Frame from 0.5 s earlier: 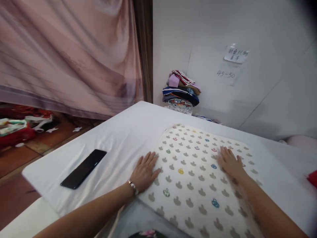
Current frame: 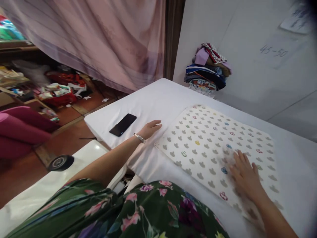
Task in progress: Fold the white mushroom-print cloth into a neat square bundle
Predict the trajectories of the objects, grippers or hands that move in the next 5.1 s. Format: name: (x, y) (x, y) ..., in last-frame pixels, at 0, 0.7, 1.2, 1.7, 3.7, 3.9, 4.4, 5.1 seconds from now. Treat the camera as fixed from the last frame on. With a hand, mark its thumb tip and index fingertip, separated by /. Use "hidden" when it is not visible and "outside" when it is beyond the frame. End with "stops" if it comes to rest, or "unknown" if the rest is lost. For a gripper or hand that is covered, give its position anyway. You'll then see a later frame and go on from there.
white mushroom-print cloth: (218, 151) (219, 154) (220, 153) (219, 152) (202, 137) (208, 143) (214, 149) (214, 148)
left hand: (163, 125)/(162, 122) (154, 146)/(155, 145) (155, 144)/(156, 145) (155, 144)/(157, 139) unknown
right hand: (231, 165)/(234, 153) (170, 157)/(169, 155) (159, 148)/(161, 147) (159, 145)/(158, 146) outside/(297, 234) outside unknown

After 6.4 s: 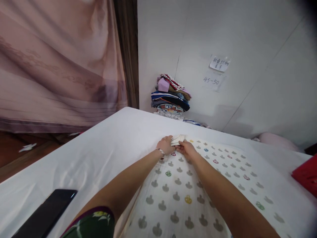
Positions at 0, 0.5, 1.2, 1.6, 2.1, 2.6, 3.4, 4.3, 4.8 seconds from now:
left hand: (174, 148)/(173, 139) (176, 141)/(175, 141) (175, 141)/(175, 138) (176, 138)/(177, 138) (177, 141)/(178, 141) (177, 144)/(179, 143) (175, 139)/(177, 138) (177, 146)/(179, 142) unknown

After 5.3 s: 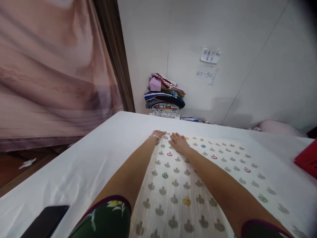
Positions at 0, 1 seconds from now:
left hand: (166, 132)/(164, 131) (174, 140)/(170, 134)

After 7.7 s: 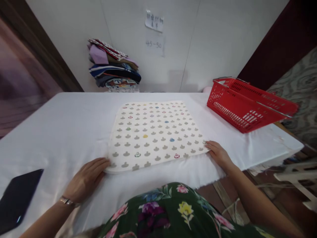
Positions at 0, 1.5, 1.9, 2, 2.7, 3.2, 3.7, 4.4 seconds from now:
white mushroom-print cloth: (156, 130) (158, 137) (156, 135) (156, 135) (155, 135) (155, 136) (156, 136) (159, 136)
left hand: (103, 172)/(110, 164) (113, 118)/(113, 119) (114, 120)/(114, 123) (114, 120)/(114, 123) (129, 118)/(129, 117) (144, 117)/(145, 119) (145, 117)/(144, 119) (140, 118)/(140, 118)
right hand: (210, 150)/(205, 147) (189, 116)/(190, 118) (187, 116)/(188, 118) (188, 116)/(189, 118) (178, 117)/(176, 117) (174, 115)/(173, 117) (174, 116)/(174, 117) (175, 118)/(176, 117)

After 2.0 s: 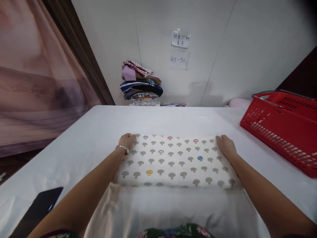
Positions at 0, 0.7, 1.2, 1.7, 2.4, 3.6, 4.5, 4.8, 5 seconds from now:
white mushroom-print cloth: (176, 159) (176, 159) (175, 159) (175, 159) (179, 160) (182, 164) (178, 169) (178, 172) (177, 173)
left hand: (135, 137)/(134, 140) (148, 136)/(149, 134) (164, 135)/(165, 137) (165, 135)/(164, 136) (160, 136)/(160, 135) (117, 182)/(114, 183) (124, 189)/(118, 187) (119, 197)/(113, 187) (137, 186)/(133, 167)
right hand: (217, 138)/(218, 140) (204, 140)/(201, 138) (199, 136)/(198, 137) (198, 136)/(198, 137) (200, 139)/(200, 137) (239, 178)/(240, 170) (247, 184)/(243, 173) (249, 182)/(248, 171) (224, 171)/(222, 157)

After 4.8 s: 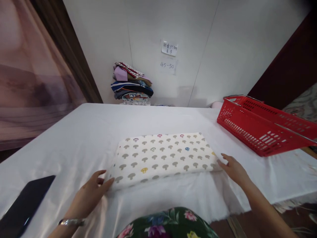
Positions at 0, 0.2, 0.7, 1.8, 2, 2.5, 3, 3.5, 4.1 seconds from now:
white mushroom-print cloth: (164, 156) (164, 156) (163, 156) (164, 159) (164, 159) (168, 150) (165, 100) (162, 134) (161, 142)
left hand: (113, 176)/(106, 172) (130, 166)/(126, 153) (134, 164)/(134, 154) (128, 142)/(122, 142) (128, 143)/(123, 143) (136, 136)/(133, 135) (122, 95)/(121, 89) (117, 150)/(121, 147) (123, 161)/(126, 156)
right hand: (218, 161)/(218, 154) (200, 152)/(199, 143) (195, 150)/(197, 142) (196, 138)/(198, 138) (197, 138)/(197, 138) (201, 128)/(202, 126) (208, 103)/(209, 98) (202, 143)/(200, 141) (210, 150)/(206, 147)

